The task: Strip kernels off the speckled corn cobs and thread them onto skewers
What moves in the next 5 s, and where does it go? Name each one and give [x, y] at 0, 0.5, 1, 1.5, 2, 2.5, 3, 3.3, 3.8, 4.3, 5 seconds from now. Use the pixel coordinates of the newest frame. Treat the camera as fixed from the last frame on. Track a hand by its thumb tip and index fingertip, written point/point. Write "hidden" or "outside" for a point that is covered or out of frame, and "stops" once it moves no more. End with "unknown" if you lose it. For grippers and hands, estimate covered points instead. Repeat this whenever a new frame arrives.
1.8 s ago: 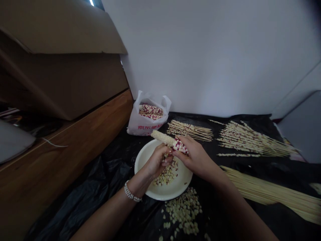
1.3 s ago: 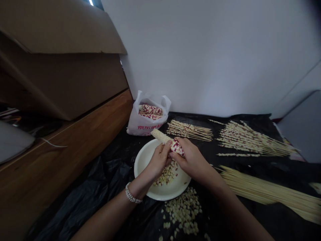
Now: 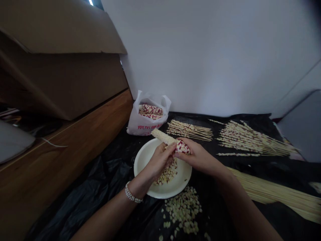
left hand: [177, 142]/[174, 149] [175, 142]/[173, 148] [177, 142]/[174, 148] [172, 140]/[173, 150] [175, 142]/[171, 150] [178, 144]/[173, 149] [172, 139]/[172, 149] [174, 141]/[172, 149] [173, 156]/[170, 152] [178, 145]/[173, 150] [176, 148]/[170, 151]
right hand: [175, 154]/[173, 145] [174, 154]/[173, 148] [175, 153]/[174, 148] [173, 153]/[172, 148] [173, 154]/[172, 148] [174, 151]/[178, 151] [172, 154]/[171, 147] [173, 153]/[171, 148] [175, 154]/[172, 147] [176, 154]/[178, 152] [174, 153]/[173, 146]

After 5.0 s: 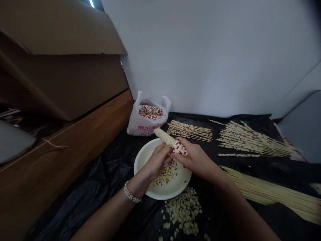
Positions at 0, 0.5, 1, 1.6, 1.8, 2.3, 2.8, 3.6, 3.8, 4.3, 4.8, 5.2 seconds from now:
left hand: [175, 149]/[170, 151] [176, 142]/[172, 151] [175, 142]/[172, 151] [174, 142]/[176, 147] [174, 142]/[174, 151] [170, 141]/[171, 154] [174, 145]/[173, 153] [172, 141]/[172, 154] [175, 143]/[172, 152] [174, 150]/[171, 155] [173, 143]/[173, 151] [173, 144]/[171, 151]
right hand: [174, 153]/[173, 146] [174, 154]/[172, 148] [175, 154]/[172, 147] [178, 153]/[173, 143] [177, 154]/[172, 141] [176, 154]/[172, 140] [180, 154]/[176, 147] [177, 156]/[174, 148] [177, 156]/[173, 147] [177, 157]/[173, 148] [181, 155]/[174, 144] [178, 157]/[172, 146]

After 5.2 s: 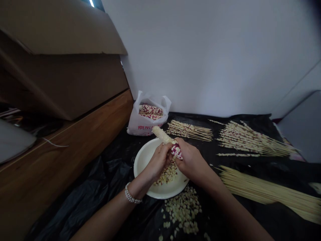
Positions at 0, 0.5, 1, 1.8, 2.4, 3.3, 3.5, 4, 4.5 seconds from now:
left hand: [173, 143]/[172, 150] [176, 142]/[174, 152] [175, 142]/[174, 151] [172, 140]/[173, 150] [170, 141]/[174, 153] [173, 143]/[174, 156] [174, 144]/[175, 157] [174, 154]/[174, 156] [175, 156]/[174, 155]

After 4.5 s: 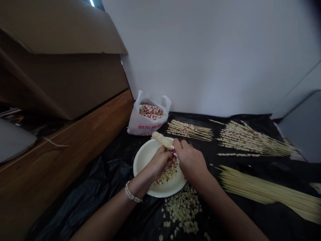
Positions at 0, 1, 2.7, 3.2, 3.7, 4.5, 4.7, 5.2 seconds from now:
left hand: [175, 155]/[174, 154] [175, 145]/[174, 154] [172, 140]/[172, 151] stops
right hand: [180, 151]/[176, 144] [179, 156]/[175, 150] [180, 157]/[175, 148] [181, 157]/[175, 146] [182, 155]/[175, 144] [178, 155]/[175, 149] [178, 157]/[176, 152] [180, 156]/[175, 147]

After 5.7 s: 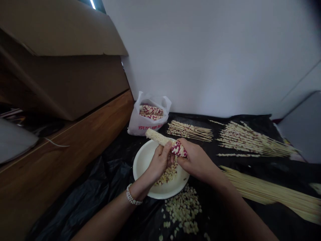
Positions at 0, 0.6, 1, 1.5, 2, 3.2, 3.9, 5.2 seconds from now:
left hand: [172, 140]/[171, 155] [172, 139]/[170, 152] [167, 137]/[171, 151] [173, 146]/[174, 157] [173, 153]/[172, 155] [173, 144]/[173, 153] [173, 142]/[172, 147] [176, 145]/[173, 150]
right hand: [180, 156]/[177, 152] [178, 156]/[174, 146] [180, 156]/[176, 148] [182, 155]/[178, 149] [181, 155]/[178, 147] [181, 154]/[176, 145] [178, 155]/[178, 150] [178, 157]/[179, 151]

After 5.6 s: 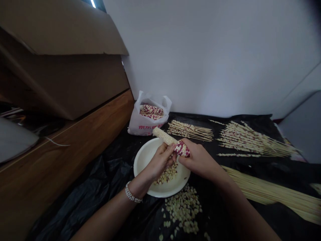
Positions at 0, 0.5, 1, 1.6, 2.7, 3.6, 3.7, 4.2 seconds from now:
left hand: [177, 143]/[174, 149] [169, 137]/[173, 152] [173, 139]/[173, 151] [176, 143]/[174, 154] [176, 142]/[175, 152] [171, 137]/[173, 151] [174, 139]/[174, 152] [175, 145]/[175, 151]
right hand: [181, 156]/[181, 152] [180, 158]/[178, 151] [180, 156]/[179, 151] [180, 157]/[180, 151] [185, 155]/[182, 148] [181, 154]/[177, 146] stops

